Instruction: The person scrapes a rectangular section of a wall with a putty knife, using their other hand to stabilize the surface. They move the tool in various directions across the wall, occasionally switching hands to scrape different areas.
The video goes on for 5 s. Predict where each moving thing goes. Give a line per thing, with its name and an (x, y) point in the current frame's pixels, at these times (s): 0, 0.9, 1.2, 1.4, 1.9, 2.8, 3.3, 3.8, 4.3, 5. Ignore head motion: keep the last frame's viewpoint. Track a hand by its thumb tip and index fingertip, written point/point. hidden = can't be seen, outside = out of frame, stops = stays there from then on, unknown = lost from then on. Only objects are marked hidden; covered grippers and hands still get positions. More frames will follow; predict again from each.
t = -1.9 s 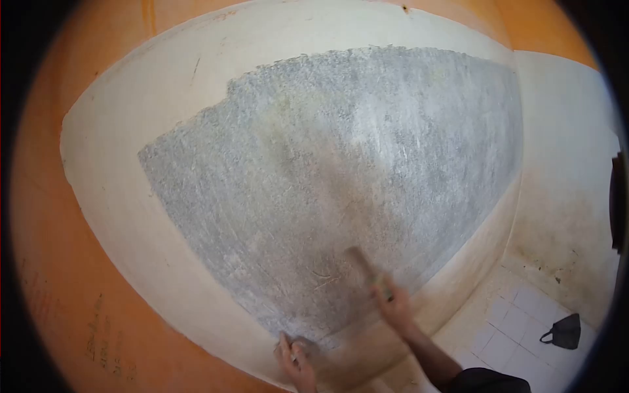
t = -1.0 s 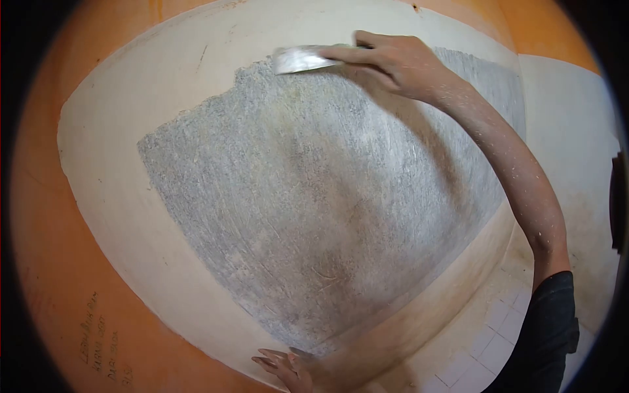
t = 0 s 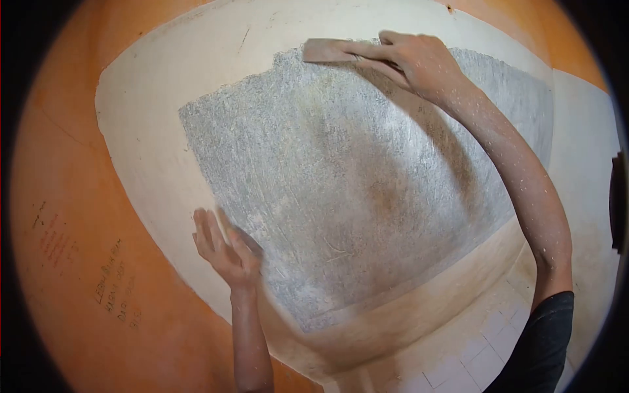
metal putty knife with green handle: (349, 52) (384, 51) (379, 57) (356, 55) (332, 64) (327, 68) (330, 73) (315, 66) (311, 66) (308, 70)
left hand: (232, 233)/(208, 213) (232, 235)/(217, 207) (231, 235)/(219, 208) (232, 236)/(218, 209) (231, 236)/(219, 210) (234, 239)/(222, 212) stops
right hand: (364, 66)/(344, 43) (394, 63)/(378, 46) (392, 69)/(373, 53) (375, 65)/(352, 49) (337, 80)/(320, 62) (338, 80)/(328, 66) (331, 80)/(323, 67) (328, 81)/(313, 62) (319, 77)/(309, 59) (325, 80)/(314, 64)

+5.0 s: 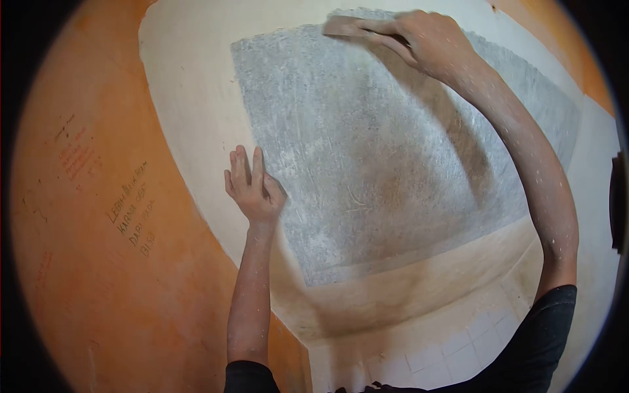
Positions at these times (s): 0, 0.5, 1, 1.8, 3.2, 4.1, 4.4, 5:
metal putty knife with green handle: (364, 29) (352, 31) (352, 33) (341, 56) (321, 50) (321, 41) (330, 41) (321, 38)
left hand: (263, 176)/(257, 150) (262, 182)/(259, 155) (263, 182)/(259, 156) (329, 265)/(289, 257) (320, 278)/(289, 256) stops
right hand: (378, 41)/(368, 26) (365, 44)/(359, 28) (361, 45)/(358, 33) (342, 73)/(347, 63) (323, 65)/(328, 53) (325, 56)/(331, 51) (332, 55)/(339, 49) (324, 48)/(332, 39)

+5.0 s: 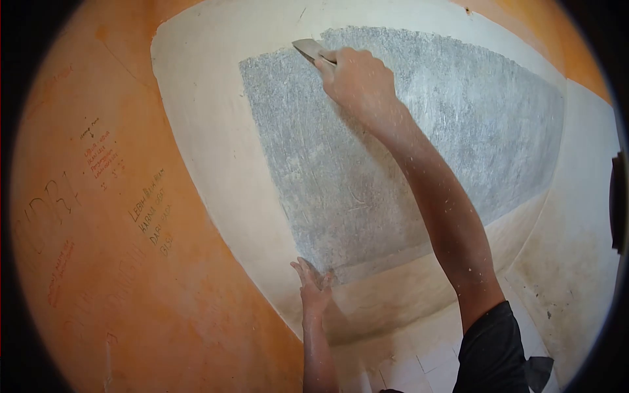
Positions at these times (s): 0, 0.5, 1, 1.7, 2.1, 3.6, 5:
metal putty knife with green handle: (318, 56) (314, 64) (319, 64) (314, 43) (319, 59) (334, 54) (330, 55)
right hand: (322, 65)/(327, 56) (315, 76)/(320, 68) (320, 74)/(327, 65) (315, 55)/(323, 52) (320, 69)/(328, 63) (334, 65)/(338, 61) (341, 77)/(339, 76)

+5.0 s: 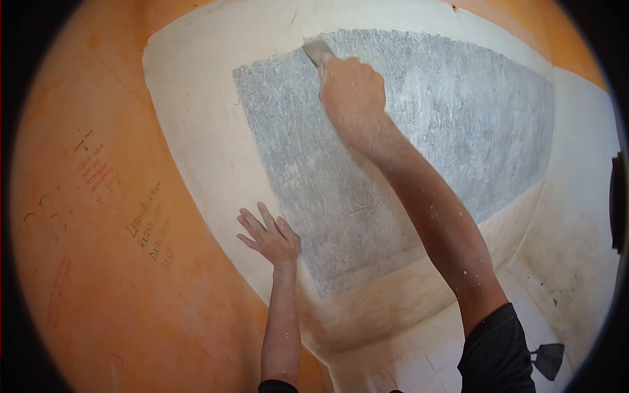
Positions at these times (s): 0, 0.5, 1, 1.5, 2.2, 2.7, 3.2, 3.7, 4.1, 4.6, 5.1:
metal putty knife with green handle: (323, 59) (320, 52) (322, 50) (325, 48) (343, 57) (357, 63) (360, 50) (344, 55) (331, 43) (324, 51) (319, 61)
right hand: (336, 80)/(334, 79) (325, 82)/(325, 77) (322, 71)/(326, 71) (328, 70)/(329, 70) (341, 68)/(350, 72) (355, 74)/(364, 75) (358, 59)/(360, 57) (346, 69)/(348, 65) (338, 66)/(333, 56) (328, 67)/(332, 69) (324, 76)/(326, 70)

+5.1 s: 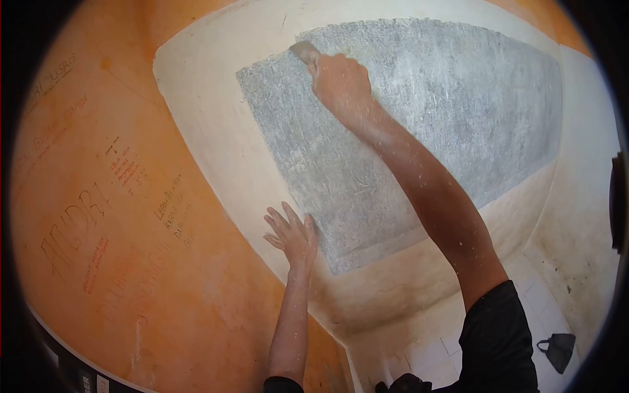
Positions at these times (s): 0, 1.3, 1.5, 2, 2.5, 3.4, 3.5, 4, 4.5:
metal putty knife with green handle: (310, 57) (342, 49) (352, 66) (346, 49) (360, 39) (409, 49) (408, 39) (421, 37) (432, 36)
left hand: (309, 220)/(282, 205) (350, 62)/(335, 52) (359, 80)/(348, 68) (353, 60)/(338, 54) (368, 51)/(355, 41) (421, 64)/(408, 57) (420, 54)/(407, 47) (433, 50)/(417, 46) (442, 46)/(425, 40)
right hand: (315, 71)/(318, 64) (443, 204)/(457, 192) (443, 203)/(460, 192) (440, 208)/(458, 196) (441, 209)/(457, 195) (473, 125)/(474, 111) (473, 125)/(474, 111) unknown

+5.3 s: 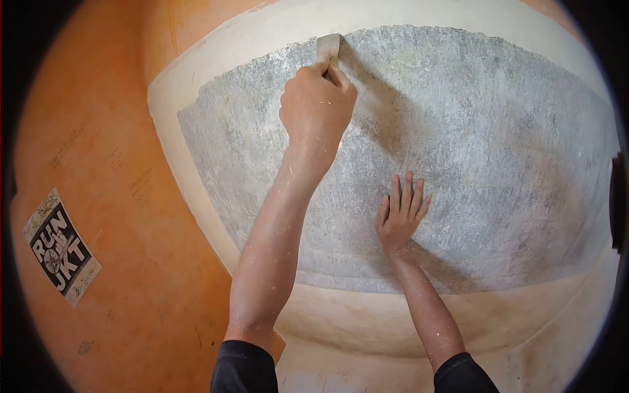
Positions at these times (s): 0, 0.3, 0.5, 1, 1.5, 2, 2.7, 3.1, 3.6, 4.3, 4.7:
metal putty knife with green handle: (327, 57) (350, 58) (352, 55) (350, 63) (367, 62) (230, 120) (184, 115) (180, 116) (182, 122) (182, 126) (177, 115)
left hand: (337, 75)/(332, 70) (360, 76)/(353, 72) (358, 73)/(357, 78) (356, 82)/(349, 75) (377, 76)/(372, 73) (230, 134)/(232, 121) (182, 125)/(188, 120) (178, 125)/(185, 120) (179, 132)/(186, 124) (178, 132)/(184, 130) (178, 125)/(182, 121)
right hand: (387, 198)/(396, 177) (386, 200)/(395, 178) (386, 201)/(393, 180) (386, 201)/(392, 180) (386, 201)/(392, 180) (384, 199)/(394, 178) (380, 198)/(393, 178) (365, 205)/(389, 188) (365, 215)/(391, 198) unknown

